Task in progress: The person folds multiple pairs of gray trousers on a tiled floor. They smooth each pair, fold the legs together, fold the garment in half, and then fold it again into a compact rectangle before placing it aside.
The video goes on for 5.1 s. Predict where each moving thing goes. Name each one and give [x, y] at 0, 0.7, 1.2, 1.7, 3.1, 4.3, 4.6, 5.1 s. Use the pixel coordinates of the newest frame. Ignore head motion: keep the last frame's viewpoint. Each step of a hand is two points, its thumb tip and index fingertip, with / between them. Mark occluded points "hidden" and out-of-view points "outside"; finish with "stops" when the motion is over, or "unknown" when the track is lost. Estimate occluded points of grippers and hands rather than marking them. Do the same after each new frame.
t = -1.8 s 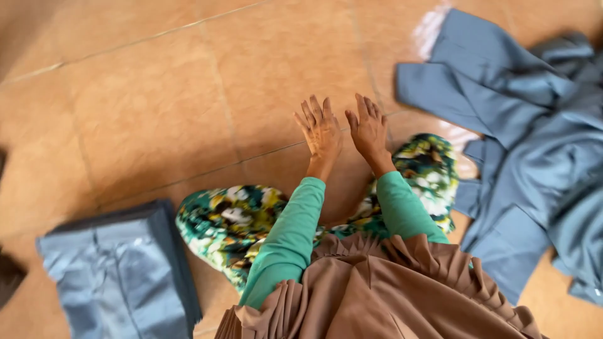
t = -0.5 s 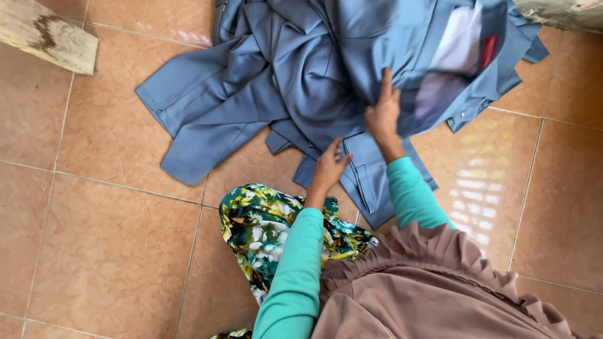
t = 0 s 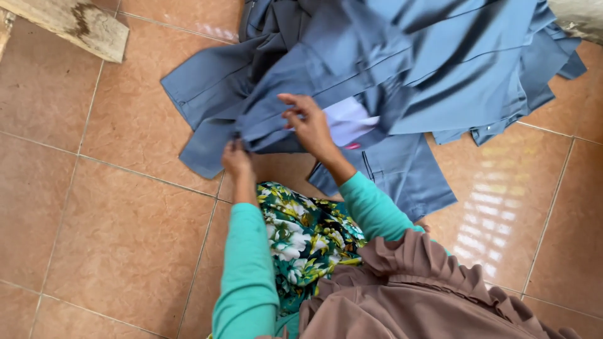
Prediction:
blue-gray trousers: [377, 80] [384, 80] [358, 94] [315, 101] [254, 166] [236, 173] [231, 176] [213, 206]
left hand: [238, 141]/[236, 142] [353, 153]/[327, 130] [253, 159]/[253, 153] [135, 155]/[140, 173] [163, 252]/[155, 254] [167, 250]/[156, 257] [178, 240]/[173, 249] [148, 332]/[149, 338]
right hand: [290, 113]/[283, 94] [348, 79]/[317, 69] [310, 68]/[280, 63] unknown

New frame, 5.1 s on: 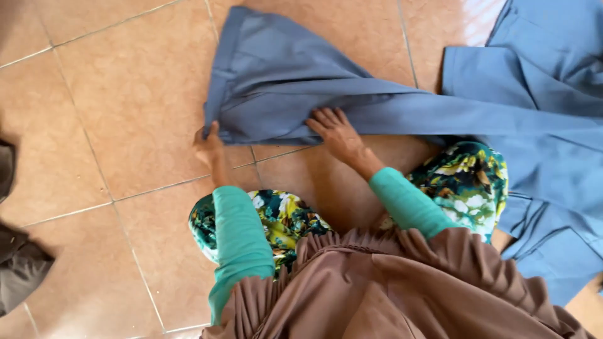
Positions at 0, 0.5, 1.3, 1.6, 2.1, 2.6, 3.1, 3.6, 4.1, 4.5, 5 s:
blue-gray trousers: [386, 108] [349, 121] [330, 122] [327, 125] [338, 129] [297, 98] [235, 128] [236, 135] [232, 133] [236, 131] [240, 130]
left hand: [215, 121]/[207, 126] [170, 164]/[157, 181] [250, 164]/[258, 168] [259, 153]/[280, 156] [235, 137]/[257, 134] [140, 105]/[162, 92] [114, 175]/[135, 171] [186, 175]/[184, 179] [270, 181]/[265, 163] [278, 176]/[273, 161] [274, 166]/[271, 163]
right hand: [323, 134]/[308, 122] [297, 141]/[290, 134] [304, 140]/[304, 136] [302, 153]/[306, 149] [343, 131]/[344, 129] [391, 56]/[378, 47] [340, 161]/[322, 148] [375, 129]/[379, 117] [376, 130]/[389, 122] [396, 120]/[415, 97] [399, 117]/[419, 98]

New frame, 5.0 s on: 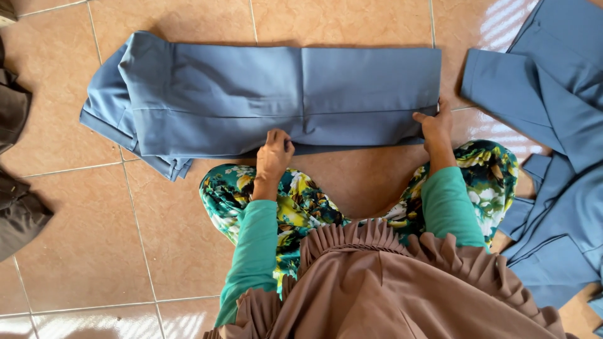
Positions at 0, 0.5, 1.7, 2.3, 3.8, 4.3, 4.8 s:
blue-gray trousers: [264, 102] [262, 103] [261, 100] [261, 100] [264, 105] [347, 99] [307, 101]
left hand: [289, 145]/[287, 141] [282, 155]/[280, 152] [349, 94]/[349, 72] [348, 99]/[342, 78] [312, 116]/[298, 105] [435, 120]/[437, 101] [307, 100]/[317, 104]
right hand: [416, 111]/[438, 94] [417, 118]/[432, 102] [359, 81]/[366, 61] [360, 92]/[366, 73] [402, 90]/[417, 70] [493, 63]/[497, 44] [318, 107]/[332, 79]

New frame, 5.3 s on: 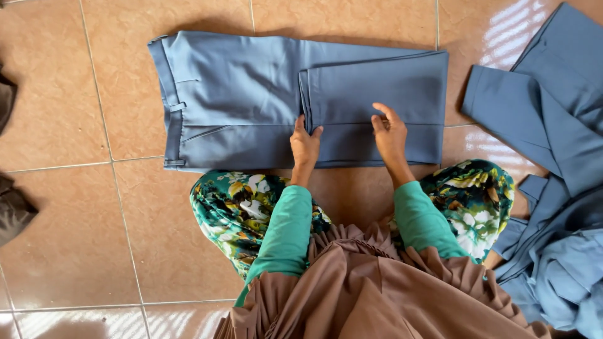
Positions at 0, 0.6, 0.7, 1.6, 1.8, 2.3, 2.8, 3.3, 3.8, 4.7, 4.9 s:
blue-gray trousers: [301, 104] [303, 109] [303, 109] [304, 104] [304, 99] [324, 119] [344, 122] [328, 116] [341, 113] stops
left hand: [320, 128]/[301, 116] [333, 115]/[328, 96] [330, 109]/[319, 89] [336, 129]/[326, 108] [333, 151]/[321, 131] [354, 171]/[337, 135] [393, 182]/[386, 176] [384, 182]/[378, 177] [296, 146]/[283, 139] [321, 146]/[315, 127] [306, 141]/[290, 126]
right hand: [374, 117]/[375, 105] [403, 111]/[416, 94] [419, 104]/[437, 89] [433, 89]/[449, 64] [433, 109]/[454, 92] [462, 120]/[474, 104] [372, 113]/[391, 89] [342, 138]/[355, 116] [355, 130]/[360, 107] [325, 150]/[324, 130] [363, 141]/[370, 120]

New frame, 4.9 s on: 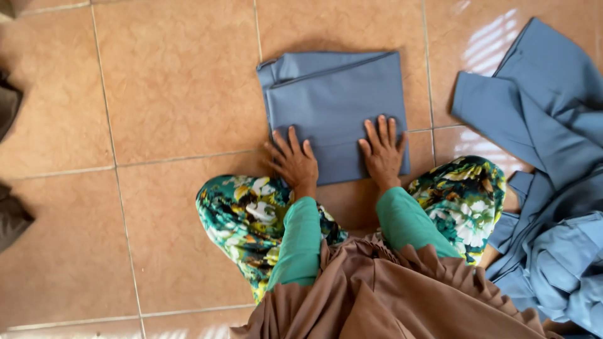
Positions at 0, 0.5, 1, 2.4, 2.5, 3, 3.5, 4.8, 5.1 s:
blue-gray trousers: [336, 116] [336, 116] [336, 116] [283, 144] [277, 149] [319, 108] [328, 107] stops
left hand: [308, 140]/[293, 126] [304, 139]/[289, 124] [304, 138]/[289, 122] [255, 146]/[241, 149] [260, 133]/[237, 140] [353, 167]/[350, 179] [267, 153]/[251, 150] [326, 108]/[318, 87] [297, 115]/[282, 99]
right hand: [361, 140]/[367, 121] [318, 129]/[316, 109] [357, 90]/[368, 66] [343, 180]/[338, 158] [336, 181]/[335, 163] [358, 157]/[364, 141] [380, 153]/[383, 140] [342, 105]/[348, 83] [345, 103]/[349, 82]

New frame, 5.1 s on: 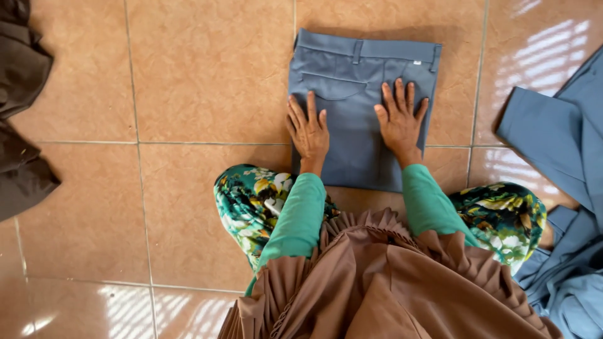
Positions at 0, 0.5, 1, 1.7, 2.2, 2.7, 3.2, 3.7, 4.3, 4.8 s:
blue-gray trousers: [361, 110] [368, 110] [348, 102] [166, 157] [166, 185] [158, 187] stops
left hand: [324, 113]/[311, 95] [321, 121]/[303, 122] [301, 104]/[288, 104] [129, 166]/[111, 176] [134, 199]/[107, 202] [190, 169]/[170, 168] [200, 157]/[178, 156] [247, 126]/[226, 118] [349, 118]/[331, 100] [508, 144]/[505, 117]
right hand: [378, 107]/[386, 84] [411, 113]/[438, 97] [387, 111]/[398, 100] [192, 161]/[214, 139] [206, 194]/[219, 168] [184, 160]/[179, 132] [200, 150]/[198, 122] [261, 123]/[272, 96] [373, 121]/[395, 102] [539, 155]/[569, 148]

